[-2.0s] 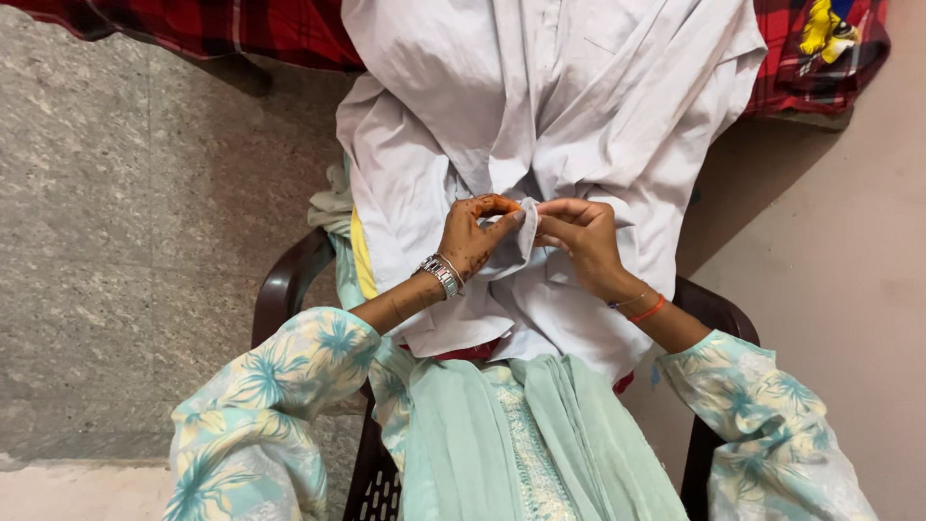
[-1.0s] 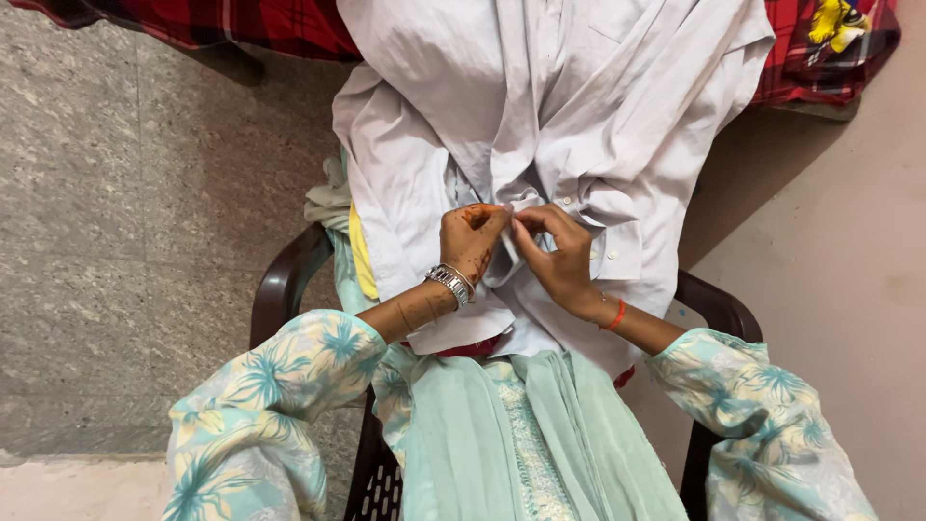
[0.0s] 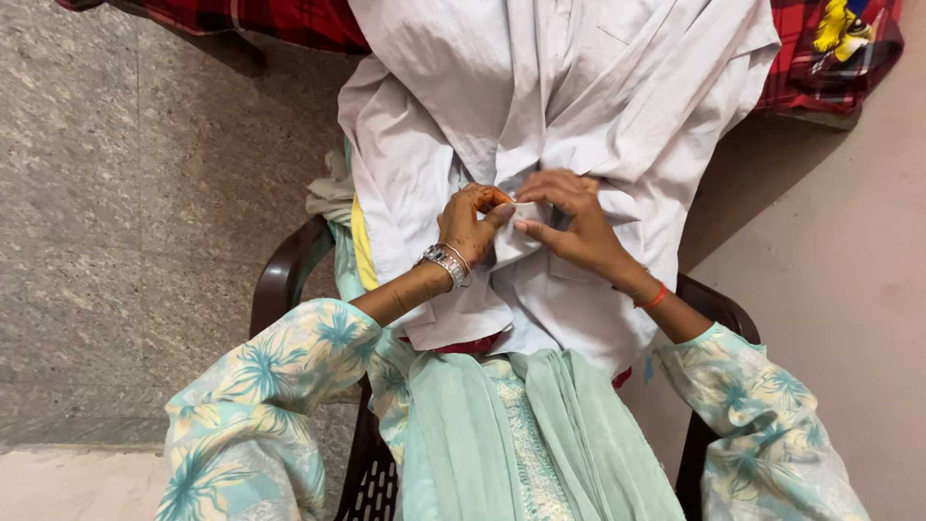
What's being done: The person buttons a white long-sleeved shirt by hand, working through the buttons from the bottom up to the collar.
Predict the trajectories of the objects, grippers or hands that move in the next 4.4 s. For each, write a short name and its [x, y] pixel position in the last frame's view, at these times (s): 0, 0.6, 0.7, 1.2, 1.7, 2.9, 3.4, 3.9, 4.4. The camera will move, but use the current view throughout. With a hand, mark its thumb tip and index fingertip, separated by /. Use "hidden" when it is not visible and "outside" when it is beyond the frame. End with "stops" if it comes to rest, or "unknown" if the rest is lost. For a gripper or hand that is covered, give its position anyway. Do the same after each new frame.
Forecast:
left hand: [510, 208]/[506, 208] [515, 197]/[512, 185] [507, 206]/[485, 152] [507, 198]/[478, 166] [501, 200]/[479, 180] [508, 186]/[493, 161] [509, 196]/[490, 171] [509, 203]/[493, 169] [522, 200]/[506, 200]
right hand: [516, 232]/[520, 205] [524, 220]/[522, 202] [522, 223]/[523, 204] [524, 216]/[517, 204] [521, 216]/[535, 188] [531, 214]/[528, 203] [529, 215]/[522, 208] [523, 217]/[522, 212] [529, 213]/[528, 209]

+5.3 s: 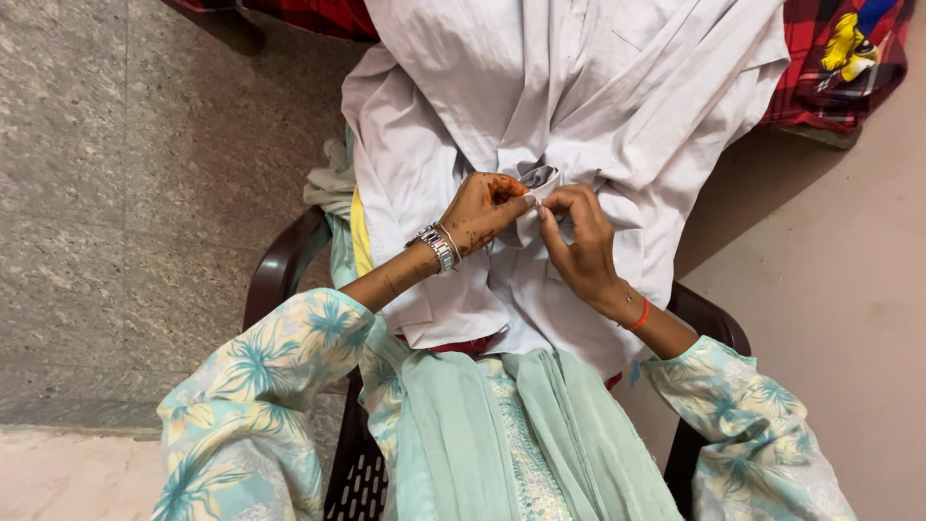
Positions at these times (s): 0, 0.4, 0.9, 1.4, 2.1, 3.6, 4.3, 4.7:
white long-sleeved shirt: [538, 136] [536, 136] [544, 129] [572, 122] [546, 134] [535, 144] [521, 138] [517, 136]
left hand: [533, 198]/[531, 202] [534, 206]/[530, 196] [524, 213]/[534, 199] [519, 177]/[532, 163] [443, 82]/[412, 41] [470, 202]/[466, 184] [526, 218]/[512, 208] [543, 197]/[519, 194]
right hand: [545, 210]/[550, 203] [552, 205]/[545, 203] [552, 209]/[548, 217] [563, 226]/[573, 180] [864, 176]/[890, 160] [505, 230]/[538, 206] [564, 231]/[569, 238] [567, 214]/[573, 223]

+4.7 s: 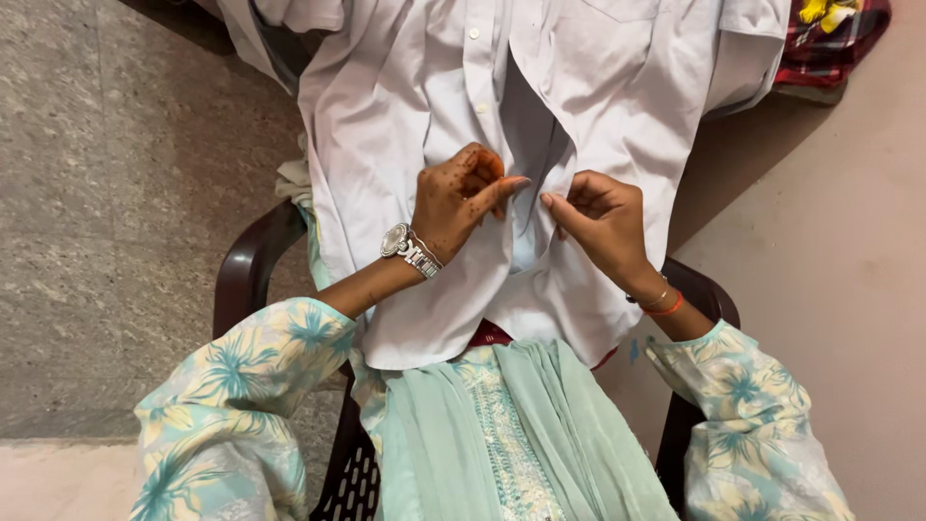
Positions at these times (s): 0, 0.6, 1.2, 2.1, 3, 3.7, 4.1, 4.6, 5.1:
white long-sleeved shirt: [492, 123] [501, 126] [502, 127] [507, 130] [514, 124] [508, 126] [501, 125] [501, 121] [514, 121]
left hand: [522, 187]/[498, 184] [519, 199]/[520, 194] [520, 205]/[520, 197] [521, 203]/[519, 198] [514, 200]/[509, 181] [510, 201]/[506, 170] [510, 210]/[528, 172] [501, 180]/[514, 158] [503, 183]/[503, 140]
right hand: [550, 202]/[557, 211] [535, 215]/[534, 203] [536, 210]/[533, 205] [540, 213]/[534, 209] [522, 219]/[528, 208] [529, 203]/[527, 202] [524, 154]/[545, 126] [538, 166]/[536, 157] [518, 187]/[519, 184]

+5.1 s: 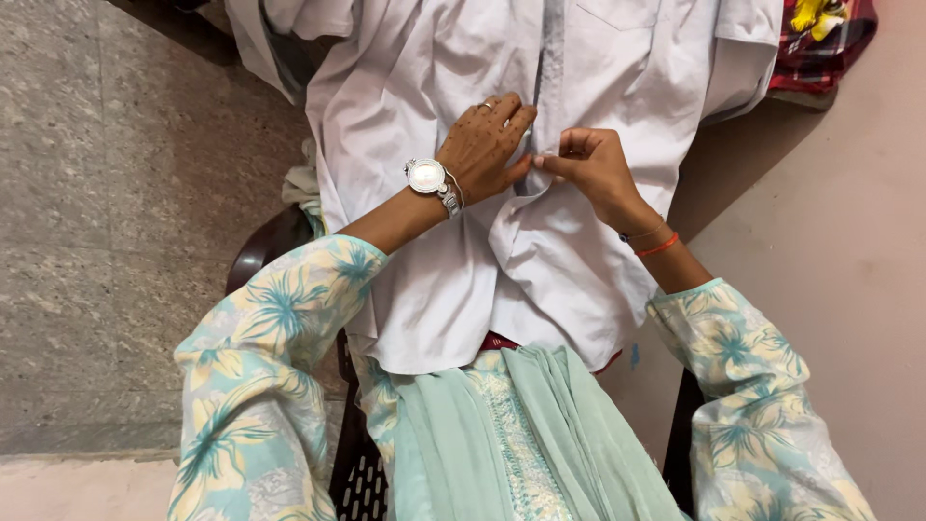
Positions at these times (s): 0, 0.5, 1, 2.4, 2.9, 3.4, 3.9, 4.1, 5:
white long-sleeved shirt: [538, 98] [527, 102] [523, 89] [523, 84] stops
left hand: [527, 158]/[528, 116] [475, 138]/[501, 106] [479, 131]/[486, 121] [530, 136]/[528, 135] [527, 135]/[524, 133] [528, 135]/[527, 133] [534, 131]/[530, 139] [533, 129]/[530, 137] [528, 128]/[526, 119]
right hand: [540, 161]/[541, 159] [540, 155]/[540, 155] [540, 156]/[544, 164] [546, 143]/[540, 144] [549, 142]/[538, 140] [558, 140]/[548, 143] [541, 146]/[536, 138] [539, 146]/[538, 137] [536, 149]/[544, 132]

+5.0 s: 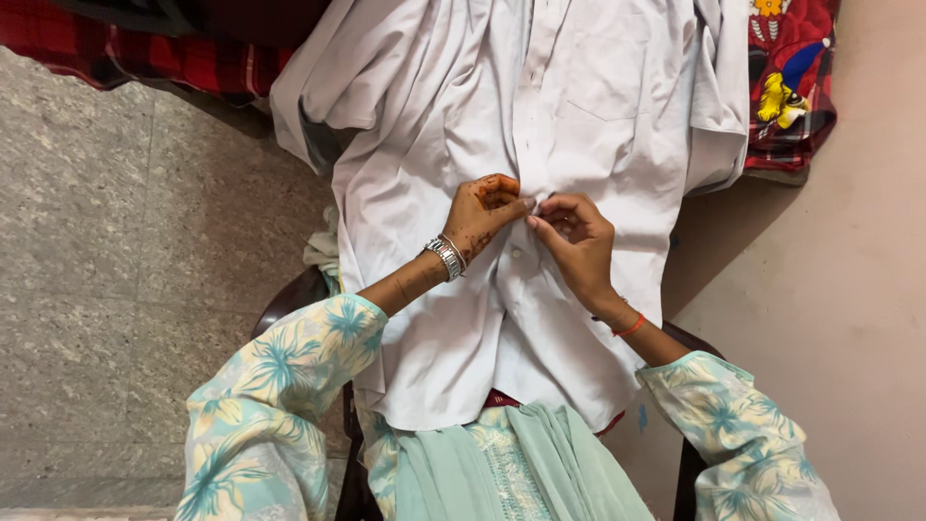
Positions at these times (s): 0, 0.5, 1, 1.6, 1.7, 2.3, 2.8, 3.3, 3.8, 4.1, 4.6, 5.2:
white long-sleeved shirt: [521, 159] [522, 161] [524, 161] [525, 157] [527, 153] [540, 185] stops
left hand: [528, 202]/[526, 194] [525, 203]/[522, 198] [525, 209]/[520, 201] [528, 208]/[529, 187] [529, 212]/[536, 190] [540, 176]/[542, 159] [506, 162]/[509, 155] [542, 167]/[533, 163] [545, 164]/[537, 164] [542, 161]/[536, 161] [540, 163]/[539, 165] [540, 156]/[537, 157]
right hand: [534, 221]/[541, 206] [534, 224]/[536, 208] [532, 229]/[534, 216] [542, 193]/[544, 181] [540, 176]/[548, 161] [551, 171]/[546, 168] [552, 173]/[550, 170] [550, 174]/[551, 168] [553, 170]/[548, 163] [559, 171]/[548, 165] [557, 171]/[549, 169] [546, 174]/[547, 169]

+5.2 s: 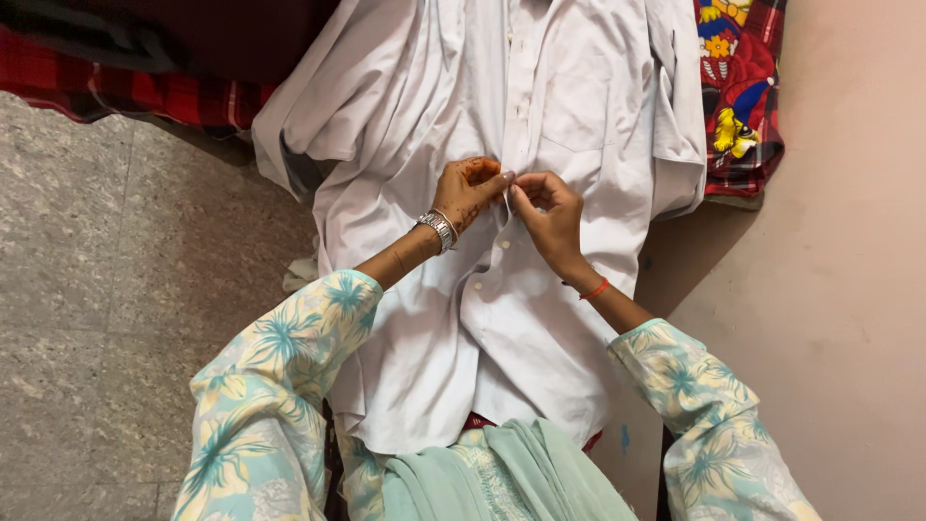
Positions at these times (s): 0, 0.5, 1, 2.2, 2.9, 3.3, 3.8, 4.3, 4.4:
white long-sleeved shirt: [503, 200] [501, 196] [504, 197] [508, 193] [532, 191] [535, 188] [556, 221] [513, 240] [507, 240]
left hand: [509, 174]/[506, 177] [504, 177]/[500, 164] [505, 178]/[501, 162] [396, 169]/[386, 132] [379, 103]/[376, 111] [422, 129]/[393, 140] [392, 261]/[352, 240] [489, 217]/[490, 211] [492, 220]/[492, 217]
right hand: [514, 188]/[516, 184] [515, 186]/[515, 184] [520, 184]/[524, 164] [576, 230]/[592, 217] [652, 214]/[681, 211] [680, 209]/[690, 199] [760, 276]/[753, 269] [563, 238]/[562, 227] [514, 235]/[514, 219]

